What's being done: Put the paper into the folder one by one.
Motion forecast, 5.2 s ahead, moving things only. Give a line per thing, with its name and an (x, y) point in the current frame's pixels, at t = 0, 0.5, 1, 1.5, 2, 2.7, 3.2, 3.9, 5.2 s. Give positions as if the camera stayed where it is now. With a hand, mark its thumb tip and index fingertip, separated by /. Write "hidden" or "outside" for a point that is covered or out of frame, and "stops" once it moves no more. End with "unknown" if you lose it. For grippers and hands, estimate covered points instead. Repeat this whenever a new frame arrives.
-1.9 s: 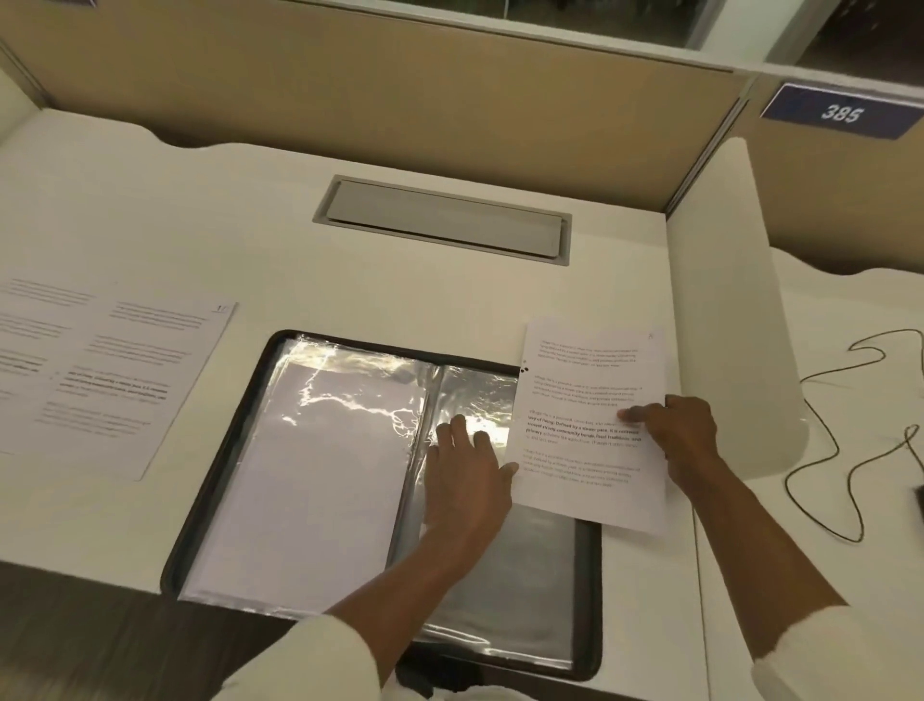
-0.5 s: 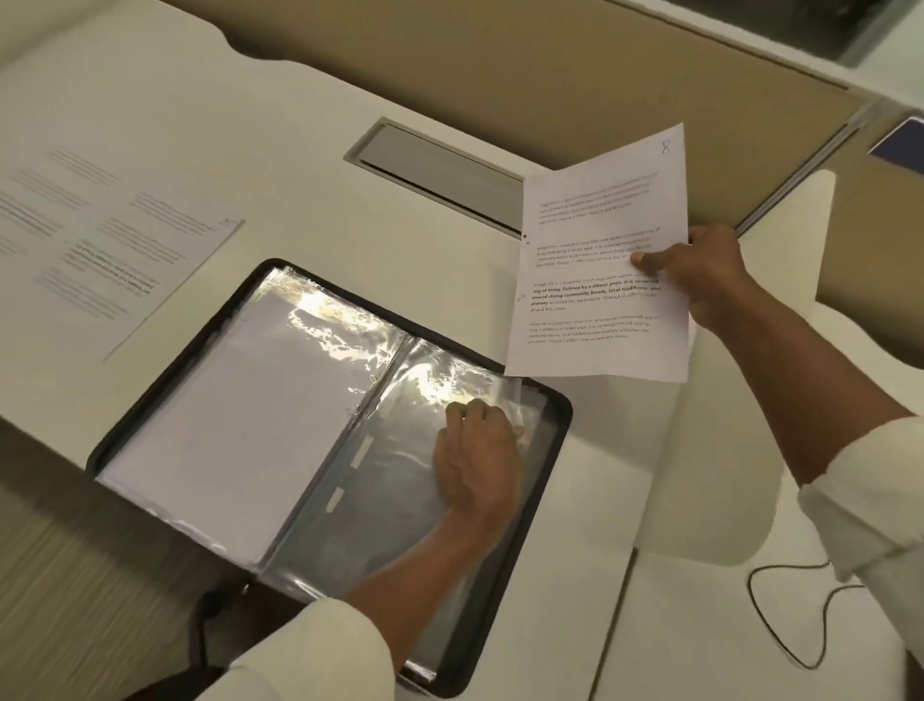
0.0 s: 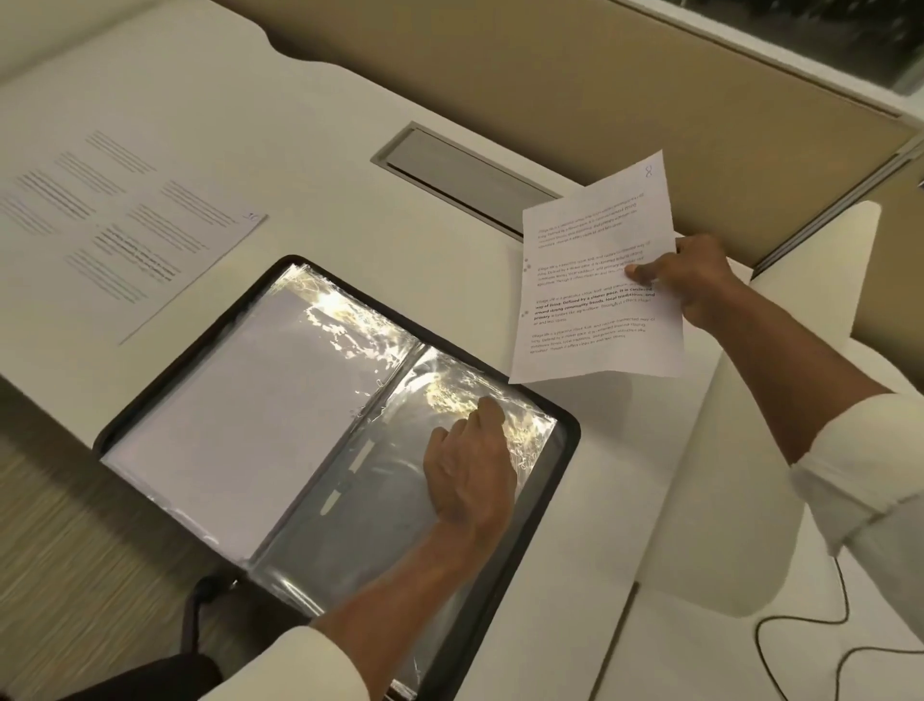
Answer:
printed sheet numbered 8: (598, 278) (580, 262) (520, 300) (494, 316) (493, 315) (502, 306) (505, 317) (506, 354) (499, 368)
clear plastic folder sleeve: (404, 513) (406, 512) (406, 512) (400, 516) (401, 517) (401, 514) (400, 516) (402, 513) (426, 497)
left hand: (495, 457)/(494, 431) (494, 454)/(502, 433) (502, 437)/(512, 439) (521, 436)/(516, 437) (521, 435)/(515, 430) (527, 443)/(512, 426) (525, 439)/(512, 423) (515, 424)/(483, 404) (473, 291)/(464, 280)
right hand: (622, 279)/(631, 262) (605, 261)/(613, 244) (544, 292)/(553, 278) (517, 308)/(527, 298) (516, 313)/(528, 304) (528, 306)/(544, 298) (522, 330)/(530, 314) (522, 384)/(530, 369) (561, 342)/(575, 320)

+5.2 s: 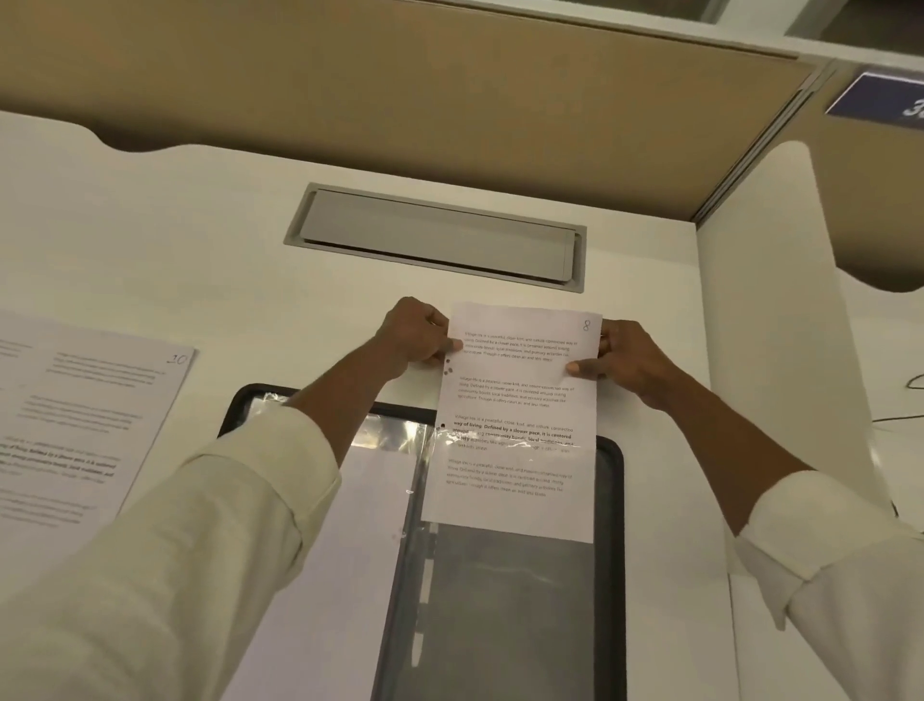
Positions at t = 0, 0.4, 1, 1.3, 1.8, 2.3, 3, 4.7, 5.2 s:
printed sheet numbered 8: (517, 419) (511, 451) (508, 493) (505, 526) (502, 542) (498, 574) (490, 609) (438, 617) (319, 593)
clear plastic folder sleeve: (505, 578) (505, 578) (505, 578) (505, 578) (505, 578) (505, 578) (494, 596) (440, 607) (322, 589)
left hand: (459, 351)/(443, 342) (446, 382)/(442, 370) (465, 384)/(454, 355) (450, 403)/(455, 399) (451, 432)/(431, 389) (448, 541)/(402, 466) (441, 540)/(402, 469) (438, 684)/(420, 660) (280, 639)/(266, 638)
right hand: (568, 370)/(568, 341) (561, 404)/(553, 367) (564, 397)/(559, 376) (562, 424)/(555, 409) (504, 465)/(507, 413) (480, 448)/(479, 438) (463, 483)/(469, 466) outside/(432, 657) (292, 646)/(301, 613)

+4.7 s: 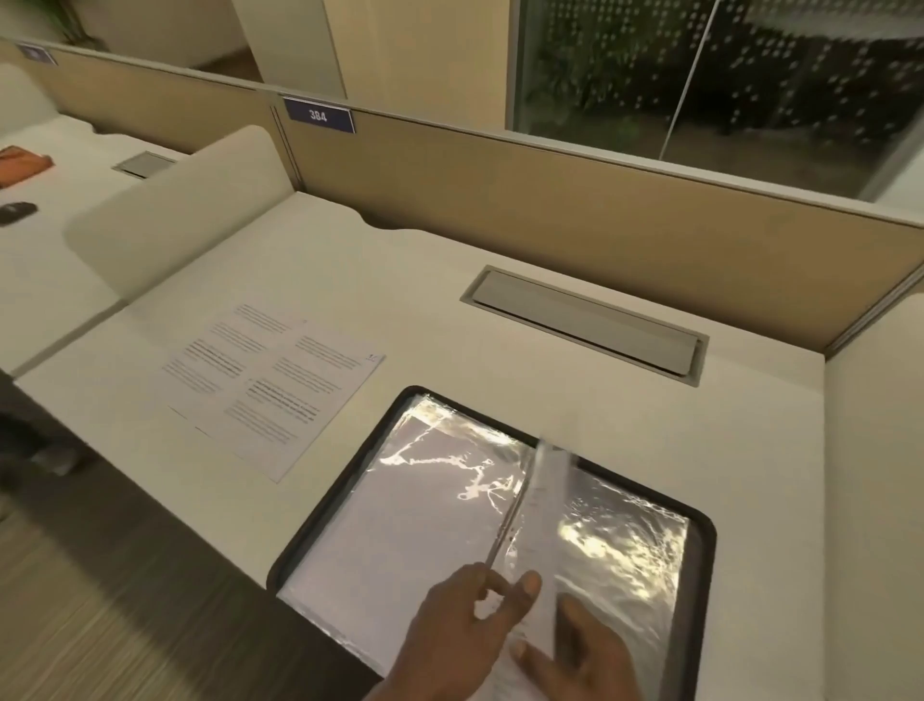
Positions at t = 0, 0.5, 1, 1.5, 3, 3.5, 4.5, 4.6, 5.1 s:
printed sheet numbered 8: (531, 564) (439, 521) (414, 471) (377, 465) stops
printed sheet numbered 9: (225, 354) (225, 354) (225, 354) (225, 354) (227, 363) (205, 355) (263, 409) (274, 429) (337, 526)
clear plastic folder sleeve: (531, 564) (441, 521) (419, 468) (381, 461) stops
left hand: (535, 577)/(510, 593) (421, 531)/(403, 537) (349, 504)/(341, 494) (303, 451)/(279, 462) (204, 334)/(189, 333) (159, 315)/(157, 313) (229, 355)/(222, 361) (244, 372)/(236, 375) (295, 455)/(286, 459)
right hand: (504, 647)/(516, 602) (415, 555)/(419, 544) unknown

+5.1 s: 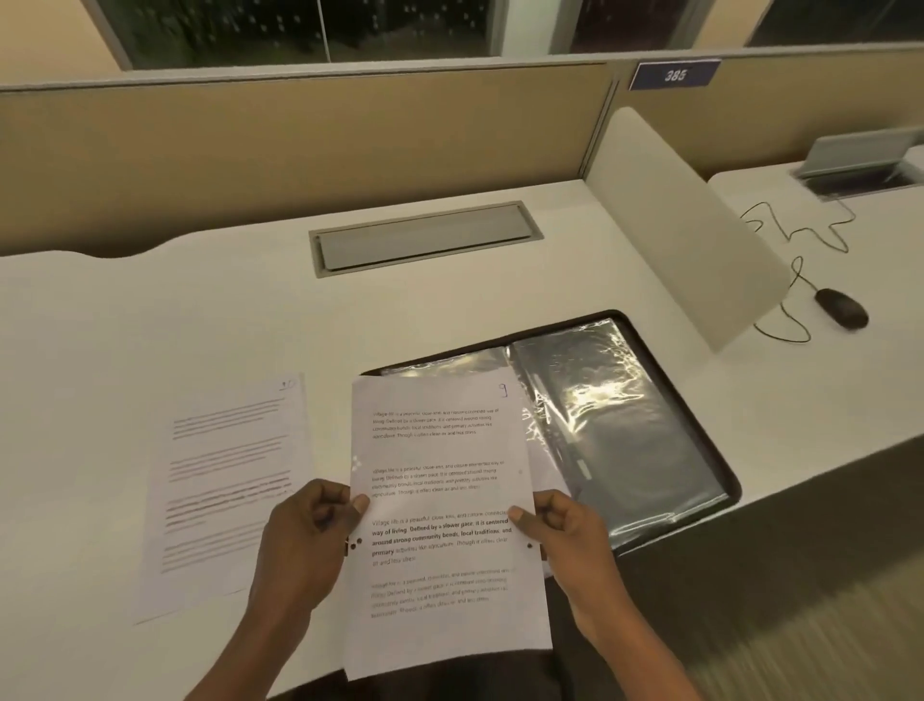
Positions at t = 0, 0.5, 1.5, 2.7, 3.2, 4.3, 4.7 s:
printed sheet numbered 9: (445, 517) (516, 467) (614, 371) (625, 249) (589, 229) (577, 232) (568, 236)
left hand: (365, 497)/(357, 511) (435, 456)/(425, 464) (539, 388)/(537, 394) (633, 370)/(572, 364) (637, 345)/(577, 343) (608, 358)/(623, 346) (601, 335)/(602, 337)
right hand: (514, 513)/(514, 508) (554, 450)/(553, 441) (640, 334)/(630, 311) (626, 212)/(635, 199) (597, 193)/(592, 182) (562, 199)/(554, 195) (546, 202)/(536, 199)

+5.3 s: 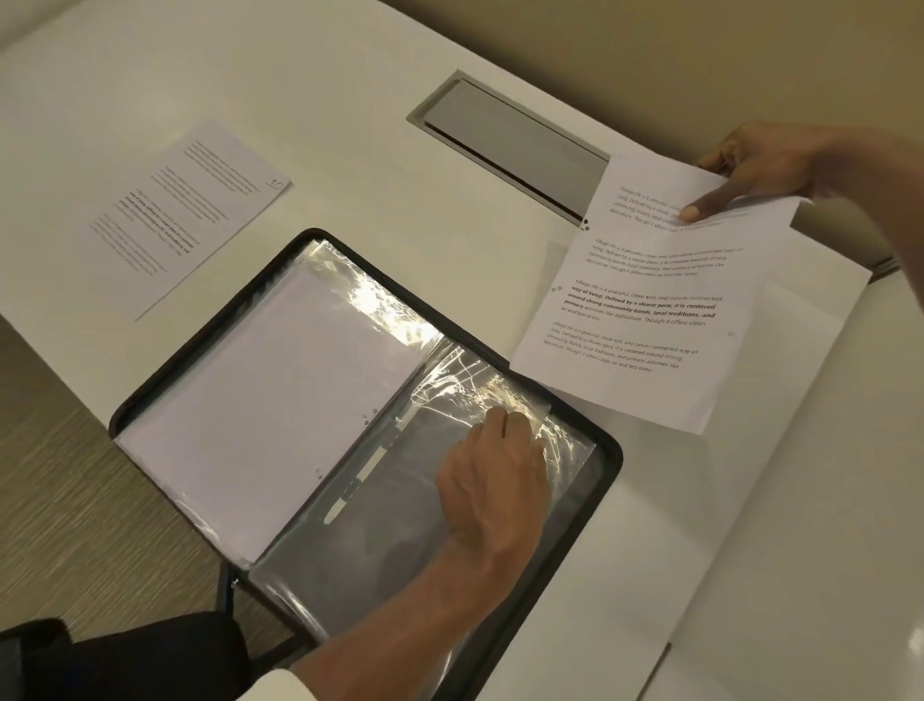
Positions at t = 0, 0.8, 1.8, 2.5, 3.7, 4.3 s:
printed sheet numbered 9: (653, 289) (554, 293) (548, 314) (550, 314) stops
left hand: (535, 460)/(524, 451) (540, 470)/(548, 477) (546, 492)/(555, 474) (554, 486)/(554, 477) (569, 458)/(555, 447) (564, 449)/(552, 443)
right hand: (686, 221)/(685, 211) (575, 230)/(576, 217) (593, 334)/(599, 325) (580, 341)/(597, 341) (577, 344)/(591, 355) (569, 388)/(582, 359)

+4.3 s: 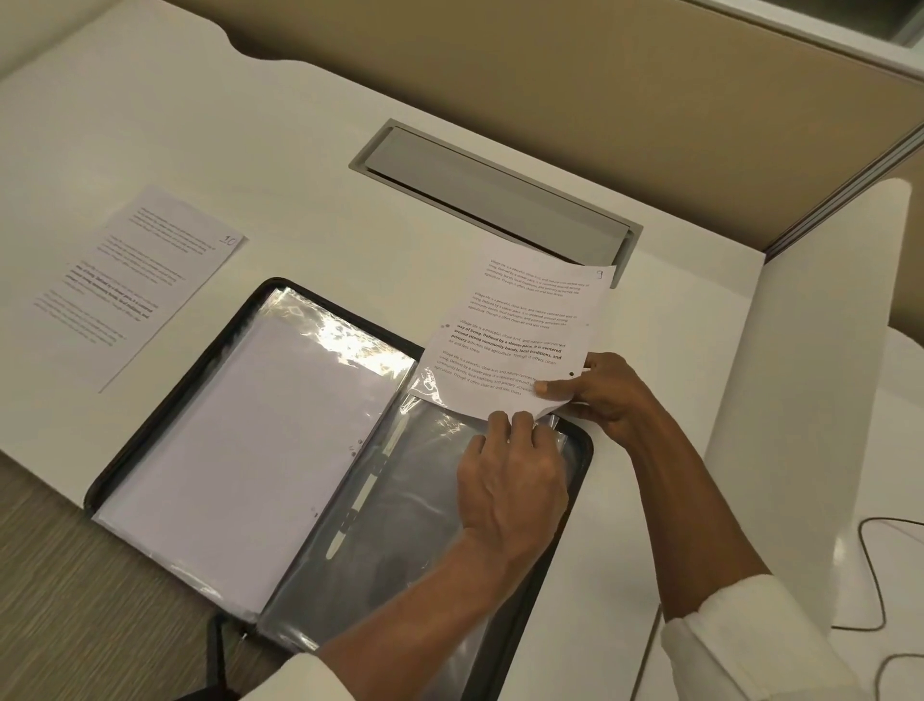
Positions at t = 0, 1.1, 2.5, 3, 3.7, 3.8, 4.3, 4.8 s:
printed sheet numbered 9: (510, 332) (511, 329) (521, 352) (513, 342) (497, 389) (495, 386) (475, 423) (463, 448)
left hand: (539, 444)/(528, 441) (538, 437)/(521, 419) (464, 332)/(447, 324) (443, 330)/(435, 325) (462, 327)/(445, 322) (458, 331)/(447, 323) (457, 337)/(441, 325) (428, 364)/(414, 332)
right hand: (535, 390)/(542, 363) (530, 405)/(531, 357) (539, 413)/(539, 394) (566, 388)/(570, 400) (554, 404)/(558, 391) (561, 392)/(568, 388) (557, 405)/(564, 386) (524, 359)/(522, 343)

